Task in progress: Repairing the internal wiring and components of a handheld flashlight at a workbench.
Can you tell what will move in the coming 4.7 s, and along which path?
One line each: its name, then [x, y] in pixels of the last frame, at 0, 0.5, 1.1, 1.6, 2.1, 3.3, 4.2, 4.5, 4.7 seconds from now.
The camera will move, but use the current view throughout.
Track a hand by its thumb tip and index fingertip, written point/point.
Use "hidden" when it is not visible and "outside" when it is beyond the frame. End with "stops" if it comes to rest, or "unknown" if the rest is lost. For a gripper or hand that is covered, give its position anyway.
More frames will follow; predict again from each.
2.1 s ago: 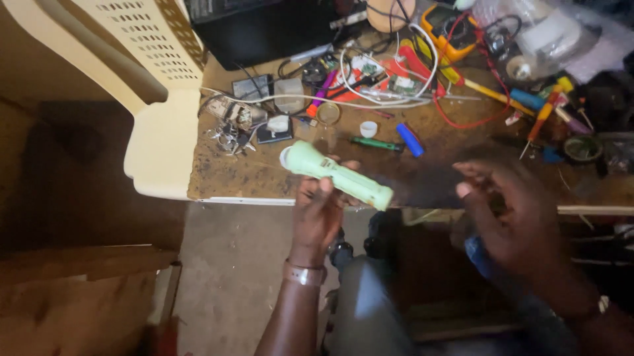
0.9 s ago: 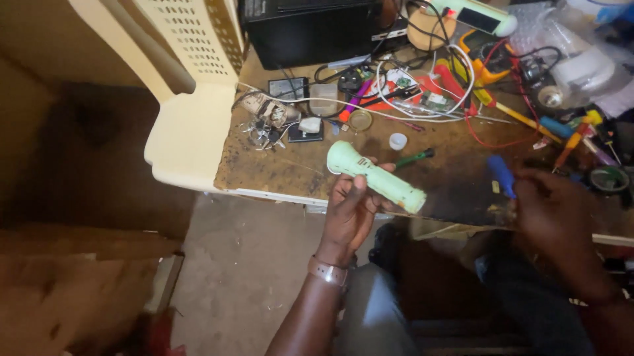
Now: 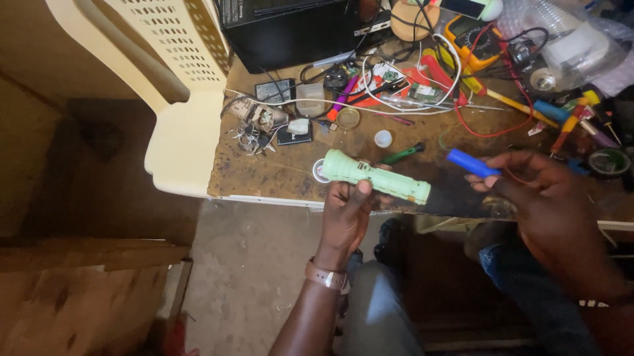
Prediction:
mint green flashlight body: [374, 178] [399, 186] [391, 187] [388, 179] [397, 184] [399, 185] [417, 194] [411, 193] [411, 194]
blue battery with wires: [473, 164] [439, 173] [442, 172] [423, 194] [417, 201] [421, 201] [440, 210] stops
silver reflector cone: [321, 171] [339, 176] [332, 178] [329, 178] [338, 179] [338, 180] [354, 184] stops
left hand: [367, 184]/[373, 167] [393, 191]/[396, 177] [383, 190]/[384, 180] [381, 189]/[382, 177] [388, 199]/[394, 177] [388, 201]/[390, 168] [407, 213]/[407, 178] stops
right hand: [481, 180]/[489, 168] [440, 223]/[455, 190] [454, 204]/[459, 190] [440, 216]/[441, 212] [444, 221]/[437, 215] [461, 212]/[462, 183] [443, 204]/[457, 173] [439, 209]/[435, 189] [429, 214]/[428, 195]

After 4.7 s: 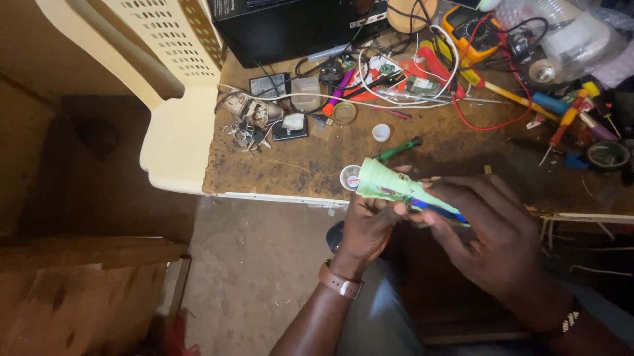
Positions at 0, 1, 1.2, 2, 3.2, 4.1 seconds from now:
mint green flashlight body: [408, 190] [408, 194] [408, 195] [369, 191] [376, 188] [376, 188]
left hand: [406, 207]/[405, 171] [408, 207]/[405, 180] [405, 208]/[405, 181] [358, 198]/[367, 172] [352, 194]/[361, 172] [359, 199]/[364, 173]
right hand: [426, 210]/[425, 190] [435, 219]/[420, 196] [433, 220]/[421, 191] [421, 224]/[429, 193] [445, 217]/[443, 206] [447, 208]/[445, 200]

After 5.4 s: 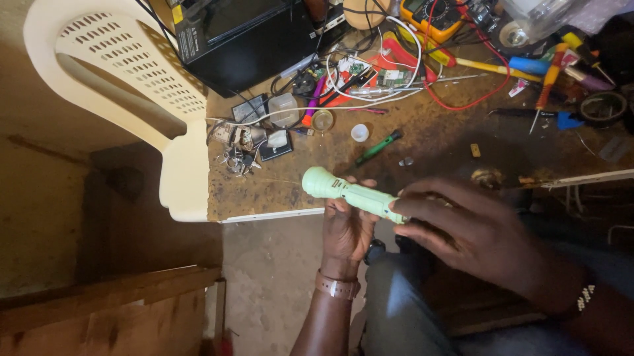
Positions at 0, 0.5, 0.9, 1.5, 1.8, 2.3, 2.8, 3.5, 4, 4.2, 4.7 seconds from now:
mint green flashlight body: [354, 195] [357, 191] [358, 190] [360, 192] [352, 193] [356, 185] [359, 175] [378, 181] [390, 184] [397, 184] [401, 184]
yellow and red screwdriver: [549, 82] [549, 82] [549, 82] [549, 82] [549, 82] [549, 82] [549, 82] [549, 63] [456, 169] [451, 182] [446, 197]
silver reflector cone: hidden hidden hidden hidden [315, 173] [314, 164] [319, 151] [336, 149] [349, 149] [355, 148] [359, 147]
left hand: [343, 202]/[354, 180] [346, 201]/[358, 179] [362, 205]/[376, 183] [345, 189]/[361, 166] [358, 192]/[354, 171] [365, 202]/[374, 170] [381, 198]/[389, 181] [398, 206]/[406, 191] [410, 211]/[420, 198] [417, 213]/[424, 192] [421, 213]/[424, 185]
right hand: [402, 232]/[397, 211] [404, 236]/[401, 216] [396, 236]/[391, 215] [397, 233]/[391, 222] [394, 234]/[395, 230] [394, 229]/[398, 225] [390, 223]/[397, 217] [527, 101]/[526, 98] [440, 185]/[428, 182] [437, 201]/[423, 185] [438, 208]/[417, 189]

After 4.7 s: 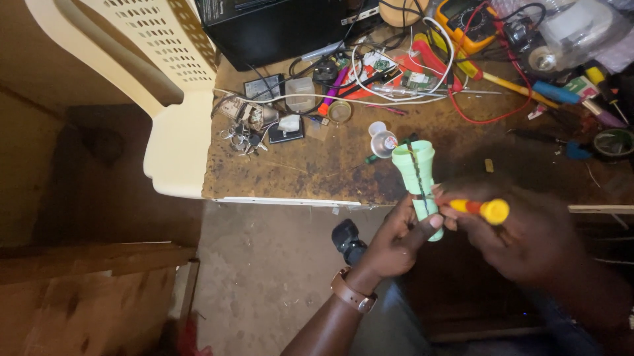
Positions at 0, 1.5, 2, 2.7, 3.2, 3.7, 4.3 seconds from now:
mint green flashlight body: [421, 188] [426, 191] [427, 192] [436, 198] [444, 206] [441, 215] [426, 204]
yellow and red screwdriver: [474, 207] [466, 217] [499, 162] [471, 176] [480, 183] [478, 207] [460, 196]
silver reflector cone: [383, 144] [390, 147] [393, 146] [424, 151] [430, 162] [439, 178] [441, 173]
left hand: [439, 220]/[443, 192] [444, 220]/[447, 198] [445, 225]/[453, 212] [457, 235]/[460, 222] [455, 230]/[460, 211] [459, 232]/[447, 230] [441, 221]/[443, 204]
right hand: [461, 217]/[443, 195] [453, 215]/[440, 197] [490, 179]/[474, 159] [443, 207]/[456, 168] [462, 214]/[442, 173] [452, 230]/[439, 196] [443, 209]/[438, 157]

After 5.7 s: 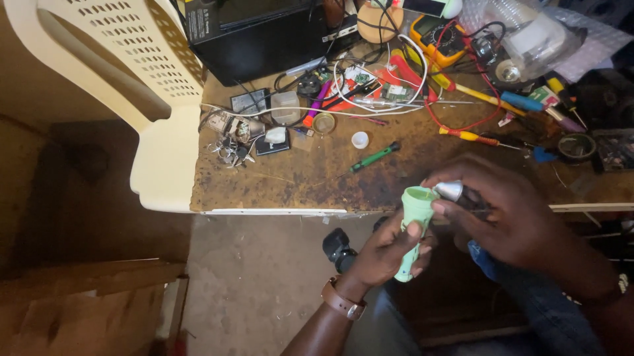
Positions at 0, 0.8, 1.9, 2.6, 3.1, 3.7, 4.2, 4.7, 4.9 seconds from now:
mint green flashlight body: [413, 227] [423, 233] [390, 201] [291, 172] [275, 168] [350, 187] [408, 204] stops
gold lens ring cap: [323, 123] [323, 123] [323, 123] [323, 123] [360, 140] [417, 166] [448, 176] [423, 187] [420, 190]
silver reflector cone: [448, 190] [446, 184] hidden [288, 151] [270, 148] [355, 166] [419, 188] hidden hidden
left hand: [417, 226]/[440, 211] [431, 240]/[448, 230] [405, 210]/[374, 156] [308, 173]/[277, 142] [287, 171]/[257, 140] [363, 192]/[346, 150] [418, 214]/[416, 172] [417, 221]/[404, 167] [415, 222]/[403, 169]
right hand: [436, 207]/[425, 187] [440, 202]/[421, 178] [393, 238]/[385, 174] [518, 114]/[513, 102] [325, 136]/[322, 121] [413, 183]/[410, 147] [444, 178]/[439, 164] [431, 202]/[412, 176] [428, 203]/[407, 177]

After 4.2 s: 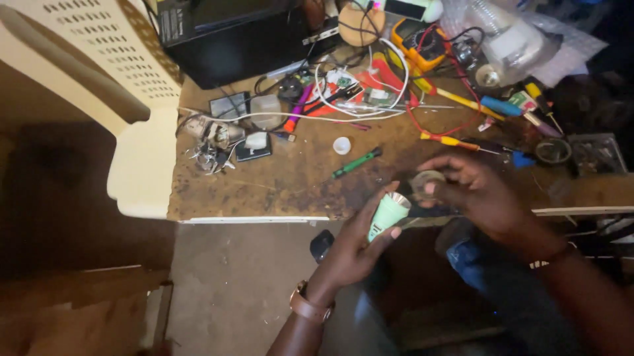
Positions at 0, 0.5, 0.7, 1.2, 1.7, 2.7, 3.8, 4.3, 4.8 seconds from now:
gold lens ring cap: [428, 186] [402, 198] [400, 202] [404, 202] [403, 200] [406, 197] [420, 188] [420, 187] [428, 193]
left hand: [397, 227]/[395, 182] [397, 233]/[383, 177] [395, 234]/[382, 180] [396, 238]/[386, 184] stops
right hand: [425, 187]/[420, 172] [411, 211]/[393, 185] [408, 213]/[387, 185] [412, 210]/[392, 189] [416, 200]/[394, 183] [421, 192]/[397, 181] [418, 186]/[411, 183] [412, 194]/[414, 180] [419, 193]/[418, 181]

